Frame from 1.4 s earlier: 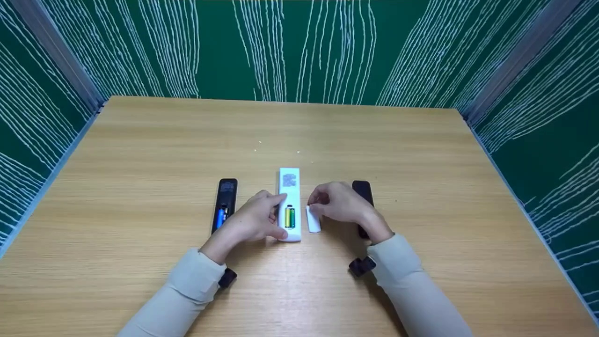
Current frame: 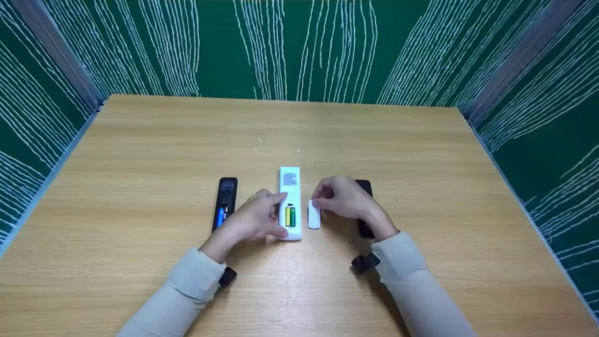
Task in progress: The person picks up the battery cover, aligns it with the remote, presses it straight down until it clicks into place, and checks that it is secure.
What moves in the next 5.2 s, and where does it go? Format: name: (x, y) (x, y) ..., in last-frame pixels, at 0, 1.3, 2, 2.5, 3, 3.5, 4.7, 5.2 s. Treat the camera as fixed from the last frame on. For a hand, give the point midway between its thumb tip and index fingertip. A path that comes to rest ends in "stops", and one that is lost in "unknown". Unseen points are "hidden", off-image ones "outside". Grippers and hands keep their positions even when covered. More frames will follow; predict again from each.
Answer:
white battery cover: (314, 214) (310, 206) (302, 205) (297, 207) (293, 210) (291, 213) stops
right hand: (326, 201) (323, 193) (315, 191) (311, 193) (308, 196) (306, 199) stops

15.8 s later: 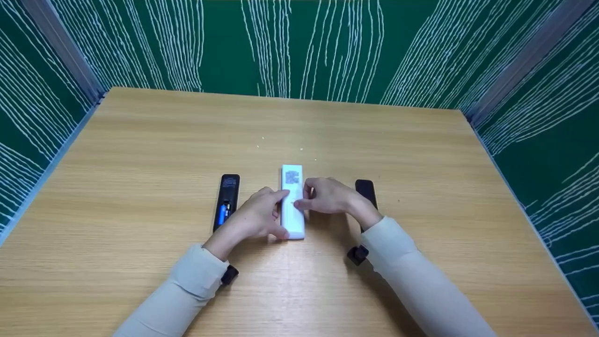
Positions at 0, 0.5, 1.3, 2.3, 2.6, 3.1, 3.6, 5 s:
right hand: (314, 202) (313, 208) (314, 214) (315, 205) (314, 202) (315, 206) stops

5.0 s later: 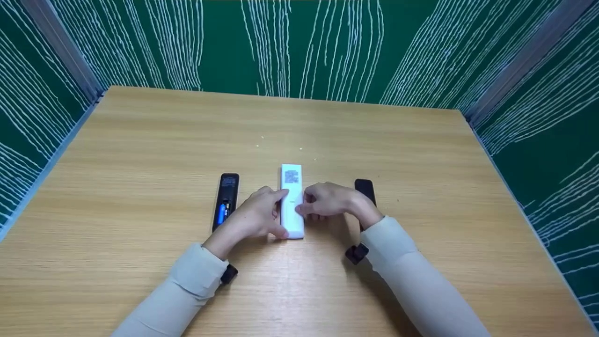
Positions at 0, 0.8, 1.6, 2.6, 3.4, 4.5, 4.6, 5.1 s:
left hand: (300, 210) (301, 210) (296, 201) (252, 186) (238, 192) (238, 203) stops
right hand: (314, 209) (314, 207) (319, 189) (313, 172) (295, 175) (281, 180) (280, 181) (276, 183)

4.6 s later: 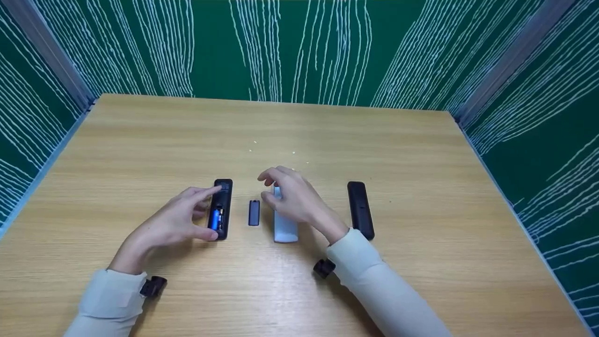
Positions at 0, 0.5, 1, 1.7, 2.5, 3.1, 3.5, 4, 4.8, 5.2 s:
right hand: (273, 185) (269, 188) (267, 189) (269, 190) (267, 194) (266, 197) (265, 198) (264, 201) (262, 202) (258, 201)

